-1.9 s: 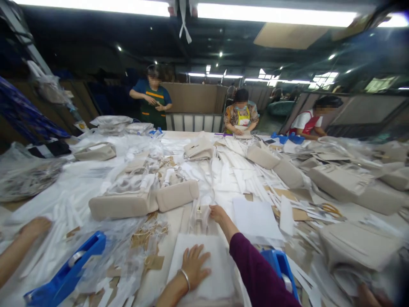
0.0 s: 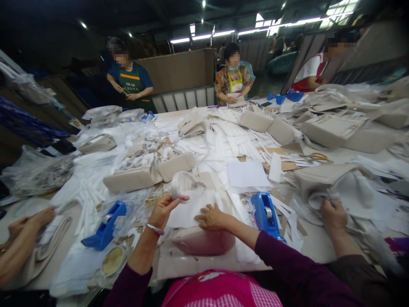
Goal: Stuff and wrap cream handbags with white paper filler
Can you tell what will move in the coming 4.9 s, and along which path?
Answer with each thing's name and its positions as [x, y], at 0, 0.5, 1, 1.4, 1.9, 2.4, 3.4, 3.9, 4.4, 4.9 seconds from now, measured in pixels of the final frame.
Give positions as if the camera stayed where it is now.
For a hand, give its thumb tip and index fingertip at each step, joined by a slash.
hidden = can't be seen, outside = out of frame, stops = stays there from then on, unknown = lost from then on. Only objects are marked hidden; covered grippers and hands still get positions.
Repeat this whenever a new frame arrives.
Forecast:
plastic-wrapped cream handbag strap: [175, 189] [171, 192] [177, 204] [189, 215] [187, 163] [173, 246] [206, 200] [185, 180] [188, 181] [194, 178]
left hand: [181, 199]/[184, 198] [176, 200]/[179, 199] [182, 214]/[186, 211] [192, 235]/[197, 230] [194, 225]/[194, 218] [167, 192]/[177, 185] [191, 175]/[202, 177] [191, 189]/[191, 187] [192, 189]/[191, 185] [196, 191]/[194, 185]
right hand: [201, 226]/[196, 220] [207, 225]/[196, 224] [212, 220]/[198, 221] [205, 199]/[199, 207] [178, 186]/[169, 183] [180, 217]/[146, 227] [224, 231]/[213, 225] [215, 208]/[209, 215] [201, 193]/[195, 191] [205, 187]/[203, 189]

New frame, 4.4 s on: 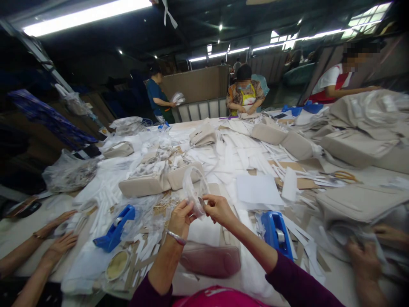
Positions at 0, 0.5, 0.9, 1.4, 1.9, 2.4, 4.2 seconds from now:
plastic-wrapped cream handbag strap: [194, 193] [199, 191] [202, 192] [201, 190] [201, 188] [206, 199] [206, 201]
left hand: [196, 202]/[196, 198] [200, 204]/[199, 198] [202, 202]/[203, 196] [206, 199]/[207, 192] [204, 194]/[210, 194] [206, 195]/[210, 198] [210, 207]/[207, 200]
right hand: [205, 207]/[199, 204] [209, 201]/[207, 203] [207, 206]/[208, 209] [210, 212]/[208, 213] [208, 210]/[206, 211] [208, 212]/[207, 213] [210, 208]/[210, 207]

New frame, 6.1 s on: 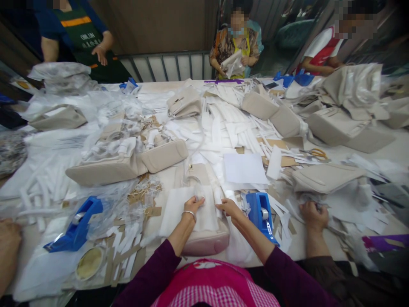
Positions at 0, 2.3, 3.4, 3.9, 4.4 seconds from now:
plastic-wrapped cream handbag strap: [217, 198] [221, 214] [216, 206] [208, 207] [208, 210]
left hand: [205, 199]/[203, 200] [207, 199]/[203, 201] [204, 202]/[205, 200] [210, 206]/[209, 205] [214, 214]/[212, 211]
right hand: [216, 207]/[219, 206] [218, 231]/[217, 228] [216, 217]/[214, 218] [212, 218]/[210, 218] [210, 217]/[210, 220]

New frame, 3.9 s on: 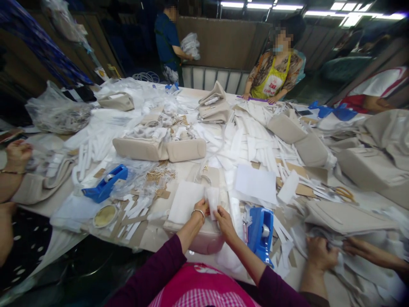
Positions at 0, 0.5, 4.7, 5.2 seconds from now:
small brown cardboard strip: hidden hidden [211, 206] [226, 204]
right hand: [214, 211]/[211, 212] [213, 210]/[211, 213] [224, 209]/[221, 207] [235, 205]/[238, 207]

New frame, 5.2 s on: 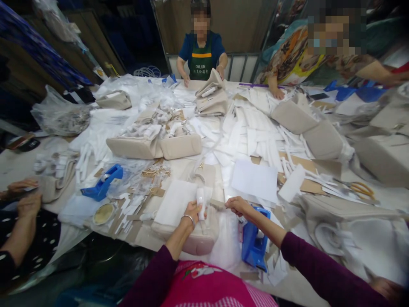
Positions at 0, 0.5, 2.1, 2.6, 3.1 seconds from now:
plastic-wrapped cream handbag strap: [202, 203] [201, 203] [195, 207] [197, 214] [197, 211]
small brown cardboard strip: [217, 204] [209, 204] hidden hidden hidden
right hand: [226, 206]/[230, 207] [211, 205]/[215, 206] [195, 202]/[190, 201] [191, 207]/[192, 207] [200, 206]/[198, 207]

